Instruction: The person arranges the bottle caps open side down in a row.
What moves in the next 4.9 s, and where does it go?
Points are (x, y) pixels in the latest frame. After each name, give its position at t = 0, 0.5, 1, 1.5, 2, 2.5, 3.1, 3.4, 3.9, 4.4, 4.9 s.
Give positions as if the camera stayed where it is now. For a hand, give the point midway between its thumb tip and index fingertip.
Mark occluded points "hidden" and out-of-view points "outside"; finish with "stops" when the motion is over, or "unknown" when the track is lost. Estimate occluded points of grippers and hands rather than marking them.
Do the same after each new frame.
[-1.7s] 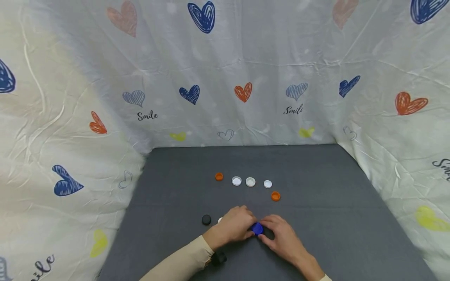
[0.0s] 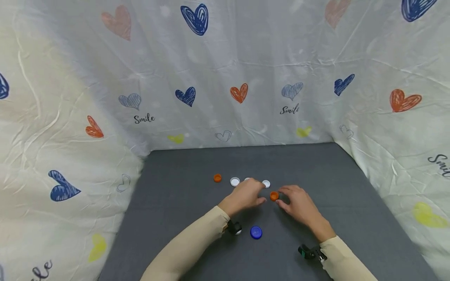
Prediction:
orange bottle cap: (274, 196) (274, 196) (274, 196) (274, 196) (271, 192) (263, 191) (248, 191) (243, 195) stops
left hand: (264, 196) (267, 196) (268, 198) (269, 197) (267, 194) (260, 191) (246, 193) (241, 196) (238, 199) stops
right hand: (276, 197) (276, 196) (274, 198) (274, 197) (272, 194) (263, 193) (249, 194) (244, 196) stops

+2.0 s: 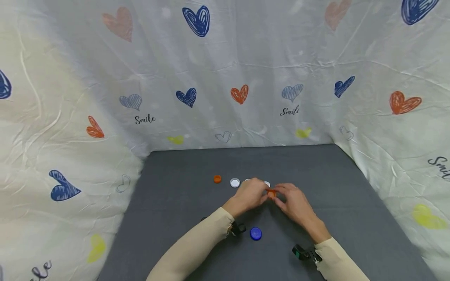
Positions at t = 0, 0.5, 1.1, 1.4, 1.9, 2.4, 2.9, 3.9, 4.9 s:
orange bottle cap: (271, 193) (263, 192) (249, 192) (244, 195) (242, 198) (242, 197) (243, 197) (241, 200) (246, 201)
left hand: (267, 195) (261, 192) (246, 194) (242, 197) (238, 200) (237, 199) (238, 200) (237, 200) (243, 203)
right hand: (272, 195) (263, 194) (249, 194) (245, 197) (242, 200) (242, 199) (243, 198) (242, 201) (247, 204)

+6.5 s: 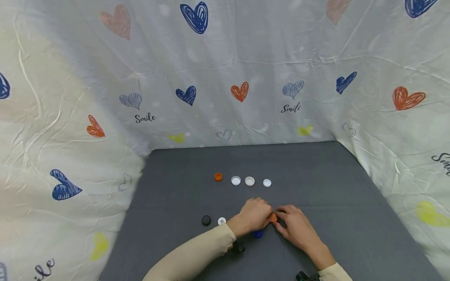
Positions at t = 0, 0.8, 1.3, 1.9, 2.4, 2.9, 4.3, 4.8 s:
left hand: (268, 218) (242, 190) (220, 177) (213, 174) (213, 175) (213, 177) (215, 177) (218, 182)
right hand: (273, 220) (260, 192) (242, 180) (227, 176) (221, 176) (218, 177) (218, 178) (220, 181)

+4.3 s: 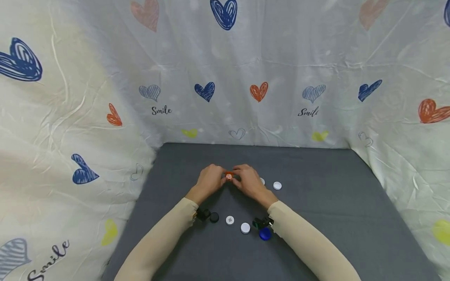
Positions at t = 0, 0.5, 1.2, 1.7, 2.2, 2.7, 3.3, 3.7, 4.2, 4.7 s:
orange bottle cap: (229, 176) (233, 180) (237, 188) (238, 191) (239, 190) (235, 189) (238, 190) (229, 189) (217, 193) (214, 198)
left hand: (226, 176) (230, 181) (233, 190) (233, 191) (234, 191) (232, 192) (232, 193) (225, 191) (214, 194) (211, 198)
right hand: (229, 177) (233, 180) (237, 189) (238, 191) (238, 191) (239, 190) (238, 192) (228, 191) (217, 194) (215, 199)

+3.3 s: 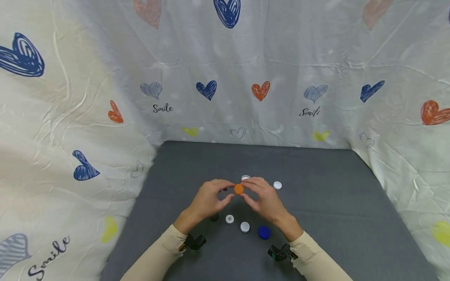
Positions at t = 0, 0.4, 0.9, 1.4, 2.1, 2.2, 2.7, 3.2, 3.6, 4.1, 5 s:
orange bottle cap: (239, 189) (229, 187) (217, 192) (214, 196) stops
left hand: (233, 192) (226, 190) (214, 192) (211, 197) (210, 191) (212, 187) (233, 175) (241, 178) (241, 179) (241, 182) (240, 176)
right hand: (239, 191) (229, 190) (217, 193) (215, 198) (220, 190) (223, 187) (244, 176) (250, 178) (250, 181) (248, 182) (246, 176)

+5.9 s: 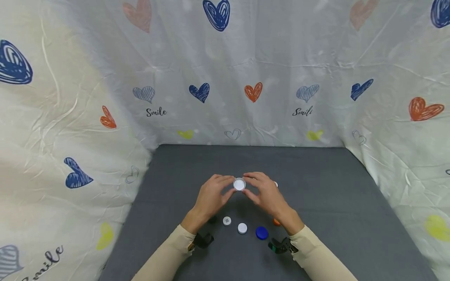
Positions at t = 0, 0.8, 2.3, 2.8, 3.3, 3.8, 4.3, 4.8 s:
white bottle cap: (239, 184) (238, 190) (238, 193) (240, 193) (233, 187) (225, 193) (225, 199) (224, 201)
left hand: (234, 185) (234, 192) (234, 195) (233, 194) (228, 189) (222, 194) (220, 201) (218, 203)
right hand: (241, 186) (240, 192) (240, 195) (241, 195) (233, 190) (226, 195) (226, 202) (226, 203)

